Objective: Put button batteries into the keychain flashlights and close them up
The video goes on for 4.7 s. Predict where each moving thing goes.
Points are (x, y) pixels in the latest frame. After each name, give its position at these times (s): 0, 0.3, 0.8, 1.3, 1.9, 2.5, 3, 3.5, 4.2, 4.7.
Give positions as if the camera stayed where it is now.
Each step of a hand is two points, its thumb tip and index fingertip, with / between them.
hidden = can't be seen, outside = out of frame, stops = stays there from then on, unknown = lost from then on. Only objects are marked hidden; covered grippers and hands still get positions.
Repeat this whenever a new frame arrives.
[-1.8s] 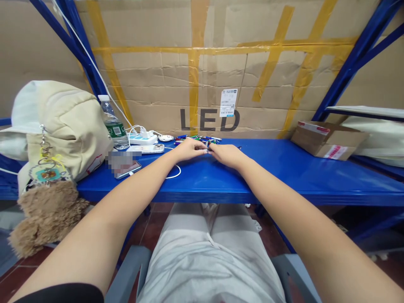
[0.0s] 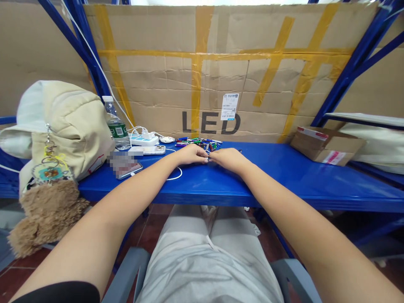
silver keychain flashlight: (209, 157) (209, 157) (211, 153) (211, 153) (210, 150) (210, 153) (213, 149) (212, 152) (212, 151) (203, 145)
left hand: (207, 162)/(209, 161) (208, 162)/(209, 161) (209, 158)/(210, 157) (210, 158)/(211, 158) (208, 152)/(210, 151) (207, 156)/(211, 152) (211, 152)/(212, 151) (209, 155)/(211, 153) (211, 154)/(212, 152) (205, 142)/(203, 143)
right hand: (211, 160)/(211, 161) (211, 159)/(211, 160) (212, 153)/(214, 160) (212, 155)/(216, 160) (211, 152)/(212, 155) (211, 156)/(209, 160) (213, 148)/(216, 156) (213, 154)/(214, 157) (212, 149)/(215, 157) (234, 136)/(234, 141)

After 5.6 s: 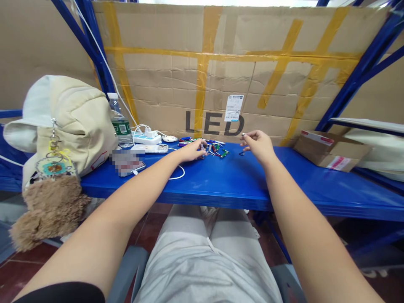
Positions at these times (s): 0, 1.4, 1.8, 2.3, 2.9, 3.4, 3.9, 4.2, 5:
silver keychain flashlight: (204, 148) (215, 156) (216, 156) (216, 156) (217, 157) (218, 157) (219, 150) (219, 147) (209, 132)
left hand: (206, 152)/(208, 146) (215, 161)/(209, 165) (215, 161)/(210, 166) (215, 162)/(210, 166) (215, 163)/(211, 167) (216, 161)/(213, 162) (216, 152)/(214, 154) (216, 150)/(212, 152) (209, 132)/(213, 132)
right hand: (243, 136)/(246, 137) (220, 157)/(221, 156) (223, 159)/(223, 157) (221, 158)/(224, 158) (221, 158)/(223, 157) (220, 157)/(225, 159) (222, 147)/(225, 152) (222, 146)/(225, 152) (209, 132)/(213, 136)

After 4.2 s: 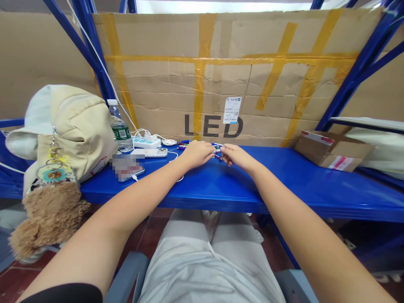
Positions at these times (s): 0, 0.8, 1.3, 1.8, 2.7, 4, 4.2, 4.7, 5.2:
silver keychain flashlight: (218, 150) (207, 135) (203, 132) (198, 130) (195, 126) (200, 130) (201, 130) (200, 129) (205, 142)
left hand: (215, 153)/(211, 155) (208, 135)/(212, 135) (202, 132)/(203, 136) (198, 128)/(202, 133) (194, 127)/(197, 128) (201, 135)/(207, 127) (200, 135)/(206, 130) (200, 131)/(204, 132) (207, 149)/(209, 144)
right hand: (221, 149)/(224, 155) (207, 135)/(212, 139) (206, 135)/(206, 135) (202, 128)/(200, 129) (198, 127)/(194, 125) (202, 128)/(203, 134) (203, 130)/(204, 134) (201, 129)/(202, 130) (208, 143)/(205, 143)

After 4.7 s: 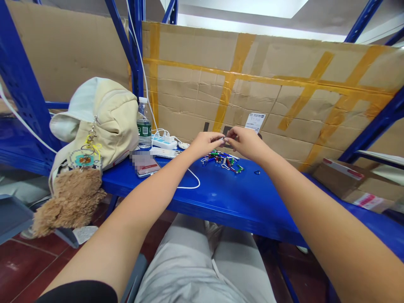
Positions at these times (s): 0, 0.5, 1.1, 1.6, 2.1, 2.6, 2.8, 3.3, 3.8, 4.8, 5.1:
silver keychain flashlight: (225, 139) (227, 153) (232, 153) (236, 156) (236, 157) (235, 159) (235, 160) (234, 162) (233, 162) (225, 168) (228, 167)
left hand: (225, 141)/(227, 142) (228, 160)/(230, 155) (232, 153)/(233, 151) (238, 160)/(240, 157) (238, 162)/(241, 158) (235, 161)/(236, 159) (234, 163)/(235, 159) (233, 166)/(235, 164) (233, 165)/(236, 164) (218, 171)/(221, 166) (224, 175)/(228, 168)
right hand: (226, 140)/(226, 140) (231, 154)/(226, 153) (228, 156)/(227, 153) (237, 149)/(225, 155) (237, 150)/(225, 156) (234, 153)/(226, 161) (233, 154)/(227, 161) (230, 160)/(227, 162) (231, 161)/(229, 162) (222, 175)/(225, 167) (224, 173)/(226, 168)

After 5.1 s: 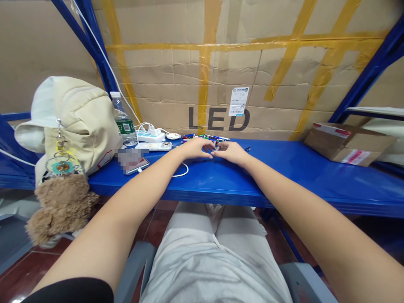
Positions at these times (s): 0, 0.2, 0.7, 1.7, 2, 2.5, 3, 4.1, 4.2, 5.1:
left hand: (212, 158)/(216, 150) (215, 154)/(217, 152) (215, 146)/(217, 145) (211, 145)/(213, 143) (213, 144)/(211, 142) (212, 149)/(215, 147) (212, 153)/(212, 149) (212, 148)/(214, 145) stops
right hand: (212, 156)/(214, 151) (213, 152)/(214, 149) (217, 150)/(216, 147) (218, 149)/(223, 153) (215, 147)/(221, 152) (220, 149)/(222, 156) (219, 151)/(222, 158) (219, 147)/(226, 151) (217, 147)/(225, 150) (215, 145)/(225, 153)

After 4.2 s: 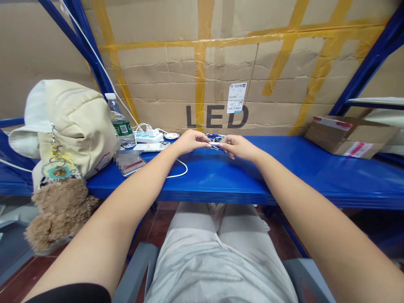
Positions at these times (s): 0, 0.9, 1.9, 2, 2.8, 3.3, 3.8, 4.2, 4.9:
silver keychain flashlight: (215, 144) (216, 145) (215, 146) (215, 146) (215, 148) (215, 150) (218, 153) (217, 156) (219, 156)
small silver flashlight cap: hidden hidden hidden hidden (209, 148) (208, 149) (202, 151) stops
left hand: (210, 147)/(211, 143) (210, 147)/(213, 145) (211, 149)/(211, 148) (210, 147)/(211, 147) (209, 150)/(210, 148) (207, 152)/(209, 149) (194, 141)/(194, 142) (196, 145)/(193, 148) (190, 131)/(187, 137)
right hand: (216, 145)/(223, 148) (214, 143)/(224, 151) (216, 142)/(222, 154) (215, 141)/(220, 152) (215, 145)/(222, 158) (216, 147)/(222, 159) (219, 151)/(225, 160) (220, 159)/(223, 160) (219, 152)/(222, 153)

